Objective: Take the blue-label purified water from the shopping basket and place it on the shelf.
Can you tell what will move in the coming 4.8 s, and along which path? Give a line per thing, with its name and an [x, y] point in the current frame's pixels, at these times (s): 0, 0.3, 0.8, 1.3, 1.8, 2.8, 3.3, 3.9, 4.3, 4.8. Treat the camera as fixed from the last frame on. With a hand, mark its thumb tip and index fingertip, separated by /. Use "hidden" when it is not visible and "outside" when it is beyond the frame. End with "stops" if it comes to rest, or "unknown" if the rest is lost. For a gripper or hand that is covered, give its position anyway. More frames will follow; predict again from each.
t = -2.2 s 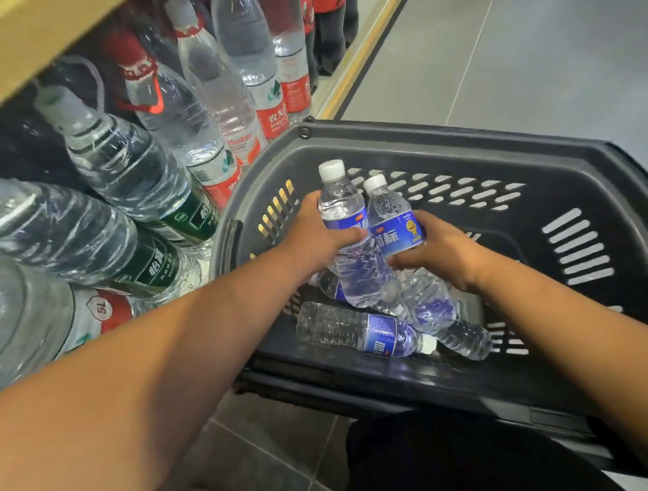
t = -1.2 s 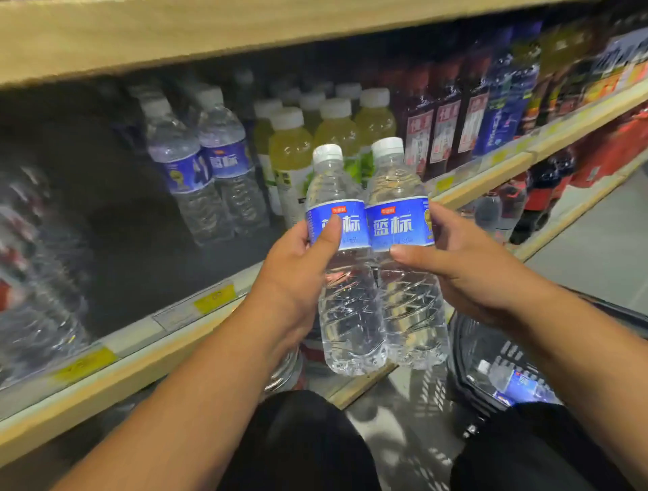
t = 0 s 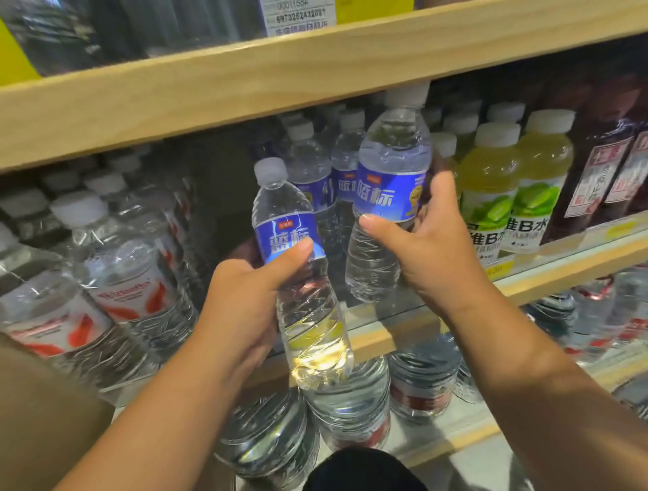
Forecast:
blue-label water bottle: [301, 275] [297, 269] [291, 259] [296, 223] [317, 227] [325, 214] [324, 207] [324, 206] [324, 213] [324, 213]
blue-label water bottle: [388, 194] [364, 216] [366, 214] [376, 211] [376, 210] [375, 202] stops
left hand: [312, 249]/[308, 244] [308, 244]/[304, 241] [304, 237]/[295, 230] [319, 212]/[291, 185] [339, 234]/[291, 194] [345, 252]/[311, 225] [342, 247]/[309, 222] [343, 244]/[311, 219] [353, 296]/[333, 245] [612, 397]/[611, 313]
right hand: [361, 217]/[398, 191] [343, 239]/[375, 192] [347, 269]/[389, 249] [363, 263]/[401, 248] [363, 264]/[403, 253] [375, 260]/[400, 256] [376, 256]/[396, 238] [387, 262]/[397, 262] [397, 290]/[403, 248] outside

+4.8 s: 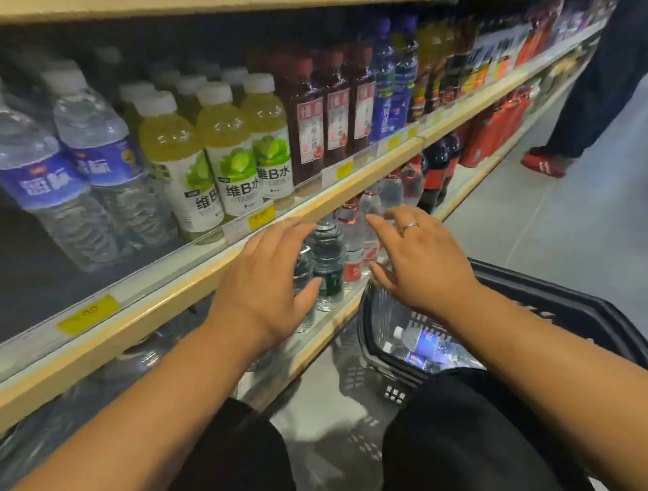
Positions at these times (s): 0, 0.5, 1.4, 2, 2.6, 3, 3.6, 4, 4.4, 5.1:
blue-label water bottle: hidden [453, 341] [442, 347] [440, 339] [413, 356] [416, 359] [420, 357] [425, 350] [434, 303] [345, 217]
blue-label water bottle: hidden [483, 398] [483, 398] [483, 398] [483, 398] [481, 398] [475, 366] [466, 357] [469, 313] [390, 230]
left hand: [318, 278]/[309, 223] [438, 302]/[441, 264] [423, 361]/[417, 340] [432, 328]/[424, 346] [429, 352]/[416, 349] [436, 358]/[423, 354] [440, 358]/[429, 353] [443, 348]/[431, 342] [446, 312]/[429, 286] [361, 228]/[331, 187]
right hand: [374, 268]/[379, 221] [474, 326]/[481, 290] [466, 365]/[468, 338] [445, 339]/[458, 337] [442, 344]/[448, 342] [486, 417]/[466, 380] [451, 359]/[453, 357] [461, 355]/[448, 353] [461, 318]/[453, 304] [371, 255]/[373, 207]

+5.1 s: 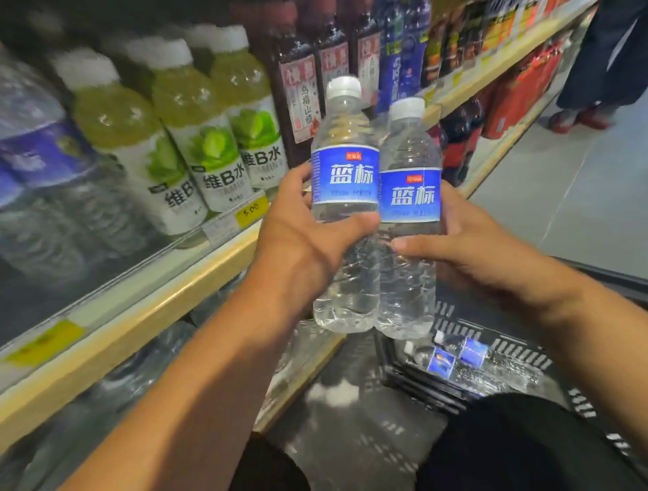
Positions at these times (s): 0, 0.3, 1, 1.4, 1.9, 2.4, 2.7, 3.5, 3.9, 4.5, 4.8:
blue-label water bottle: [346, 208] [160, 225] outside outside outside outside outside outside outside outside outside
blue-label water bottle: [409, 221] [209, 230] outside outside outside outside outside [7, 184] [29, 183] [21, 180] [28, 182]
left hand: [370, 220]/[328, 169] [208, 234]/[130, 167] outside outside outside outside outside [24, 252]/outside [20, 254]/[21, 251] [19, 243]/[34, 241] [22, 244]/[29, 257]
right hand: [385, 254]/[385, 190] [231, 277]/[238, 183] outside outside [2, 256]/[31, 191] [40, 231]/[71, 189] [51, 228]/[72, 181] [63, 240]/[94, 200] [91, 252]/[112, 195] [101, 245]/[106, 223] [101, 246]/[110, 223]

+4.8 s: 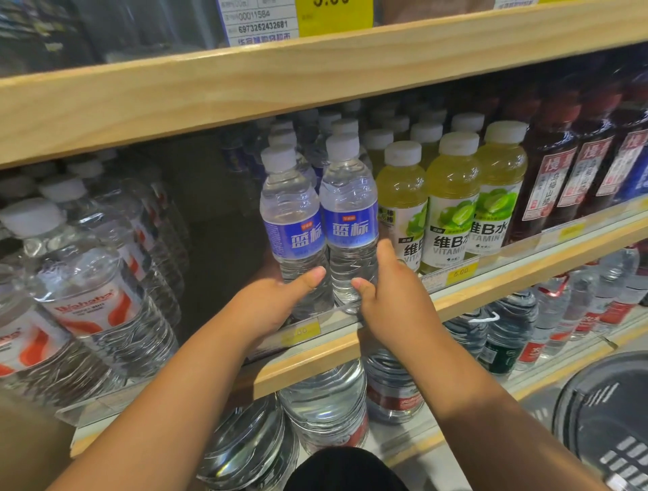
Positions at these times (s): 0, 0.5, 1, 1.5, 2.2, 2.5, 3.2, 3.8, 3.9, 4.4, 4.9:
left hand: [324, 262]/[313, 268] [317, 299]/[300, 268] [534, 376]/[526, 299] outside outside outside outside outside outside outside outside
right hand: [356, 275]/[370, 260] [385, 298]/[383, 246] [563, 366]/[560, 294] outside outside outside outside outside outside outside outside

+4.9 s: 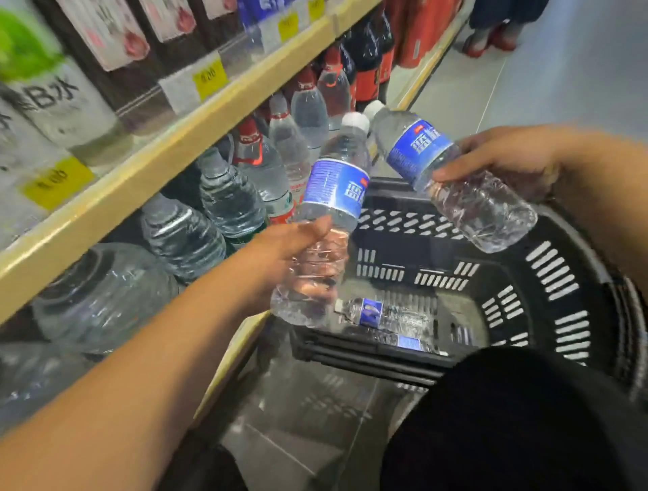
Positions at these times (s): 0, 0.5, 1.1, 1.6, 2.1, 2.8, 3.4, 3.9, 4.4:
blue-label water bottle: [324, 223] outside hidden hidden hidden hidden hidden hidden hidden
blue-label water bottle: [451, 178] [171, 219] hidden hidden hidden hidden outside outside hidden
left hand: [340, 229]/[343, 246] [15, 296]/[85, 266] unknown
right hand: [439, 176]/[430, 185] [116, 273]/[153, 219] unknown

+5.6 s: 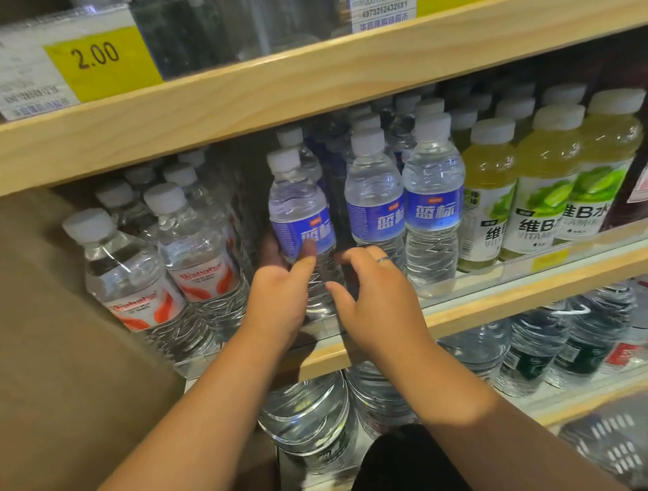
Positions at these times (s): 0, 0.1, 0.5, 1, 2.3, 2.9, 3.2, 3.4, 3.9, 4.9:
blue-label water bottle: [305, 235] [305, 237] [310, 241] [313, 225] [325, 207] [329, 204] [329, 205] [328, 208] [328, 208] hidden
left hand: [308, 234]/[292, 224] [310, 235]/[293, 234] [329, 275]/[312, 275] [324, 258]/[302, 232] [336, 240]/[317, 216] [335, 237]/[319, 213] [339, 254]/[322, 222] [335, 280]/[319, 240] [518, 363]/[512, 289] outside
right hand: [328, 280]/[339, 260] [333, 283]/[340, 262] [361, 282]/[358, 278] [374, 282]/[369, 279] [376, 281]/[371, 282] [377, 284]/[373, 280] [379, 287]/[374, 279] [388, 297]/[386, 279] [620, 353]/[623, 296] outside

